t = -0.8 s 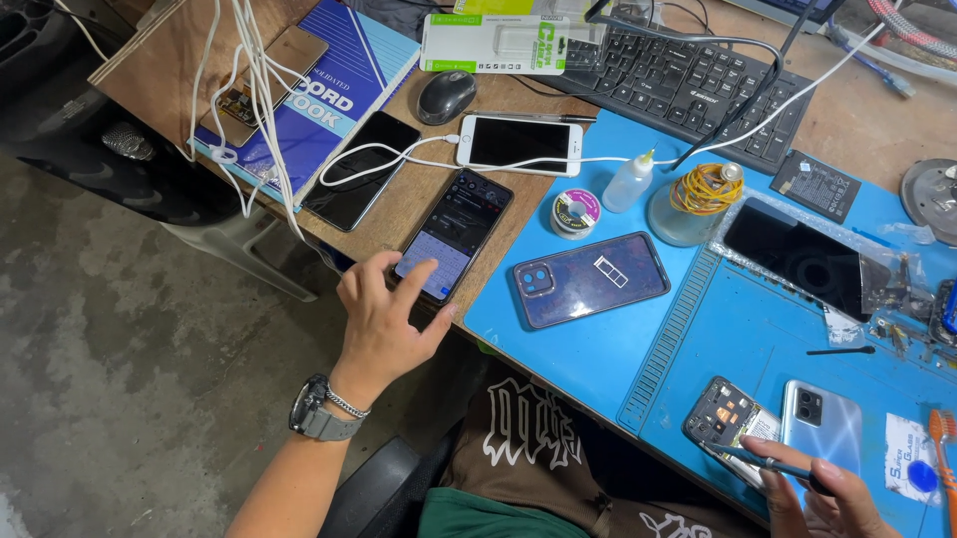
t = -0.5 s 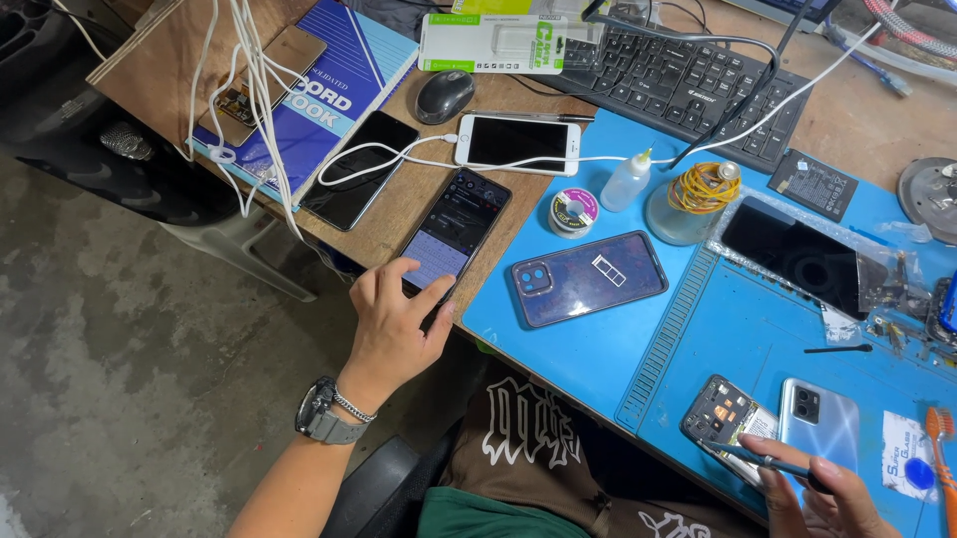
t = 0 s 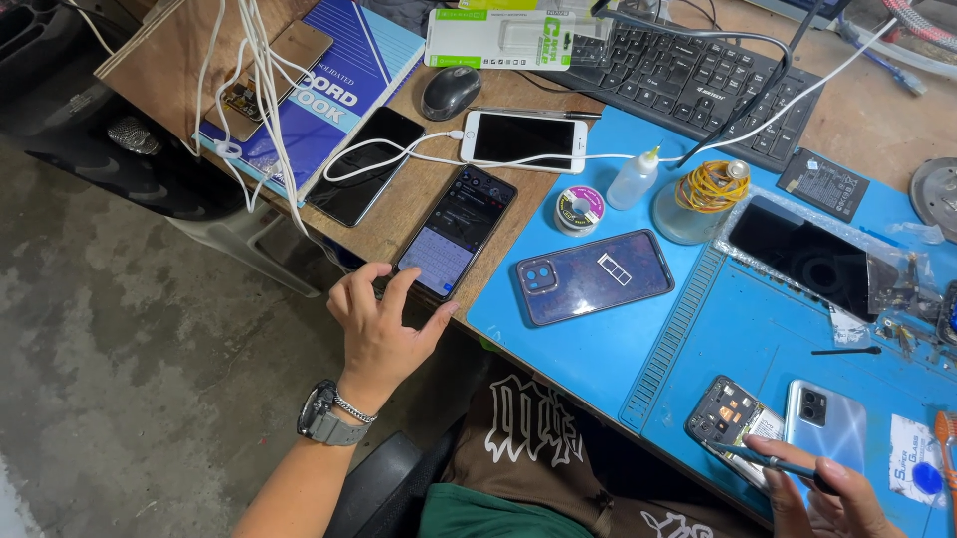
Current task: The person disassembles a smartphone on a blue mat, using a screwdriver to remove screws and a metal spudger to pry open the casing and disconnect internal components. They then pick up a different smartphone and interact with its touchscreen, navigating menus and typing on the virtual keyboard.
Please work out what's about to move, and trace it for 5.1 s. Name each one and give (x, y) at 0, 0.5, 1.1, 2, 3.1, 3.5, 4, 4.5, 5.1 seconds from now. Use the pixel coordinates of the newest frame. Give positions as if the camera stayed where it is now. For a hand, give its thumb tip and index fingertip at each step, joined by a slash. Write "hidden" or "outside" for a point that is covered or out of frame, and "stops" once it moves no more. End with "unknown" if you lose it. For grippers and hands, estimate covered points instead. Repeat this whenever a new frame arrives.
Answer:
black touchscreen smartphone with lit display: (458, 232) (458, 232) (458, 232) (473, 248) (646, 418) (633, 413) (634, 402) (631, 410) (632, 411)
metal precision screwdriver: (773, 462) (773, 463) (773, 462) (776, 331) (770, 339) stops
left hand: (451, 303)/(414, 275) (451, 303)/(429, 273) (450, 305)/(411, 256) (509, 286)/(438, 242) (611, 415)/(608, 422) (595, 401)/(597, 407) (582, 392)/(592, 402) (575, 383)/(600, 396) (580, 384)/(603, 397)
right hand: (776, 480)/(817, 435) (778, 483)/(816, 437) (780, 481)/(818, 436) (774, 328)/(799, 282) (624, 508)/(630, 411) (623, 517)/(612, 406) (631, 509)/(617, 401) (630, 477)/(611, 417) (624, 445)/(609, 420)

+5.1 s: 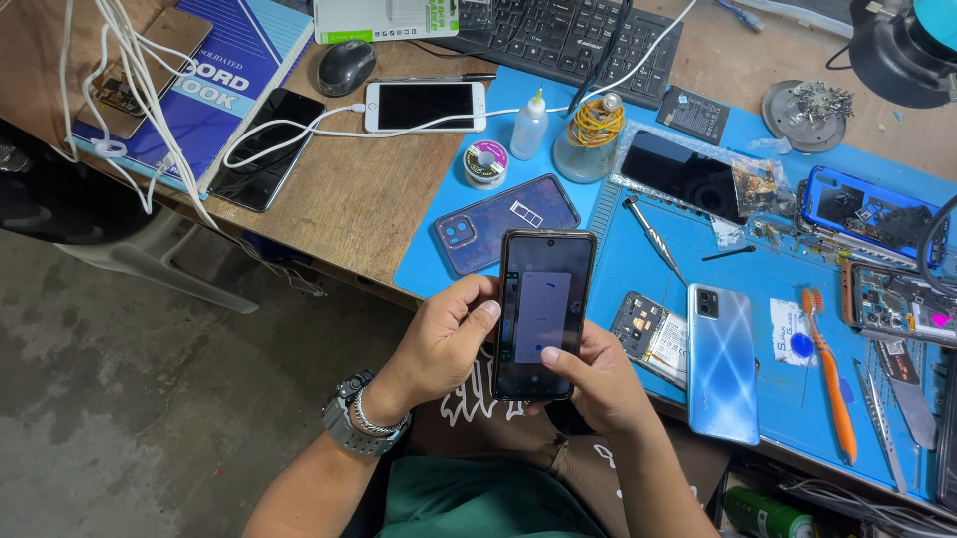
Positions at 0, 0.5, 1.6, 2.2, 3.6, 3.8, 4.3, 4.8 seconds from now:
black touchscreen smartphone with lit display: (543, 314) (543, 313) (540, 312) (559, 299) stops
left hand: (493, 298)/(517, 308) (489, 300)/(512, 309) (490, 295)/(513, 307) (520, 332)/(527, 327) (510, 359)/(520, 340) stops
right hand: (545, 351)/(531, 334) (553, 348)/(537, 334) (588, 336)/(534, 308) (551, 382)/(549, 317) (574, 385)/(552, 311) (574, 384)/(552, 310) (577, 378)/(560, 313) (556, 387)/(550, 316)

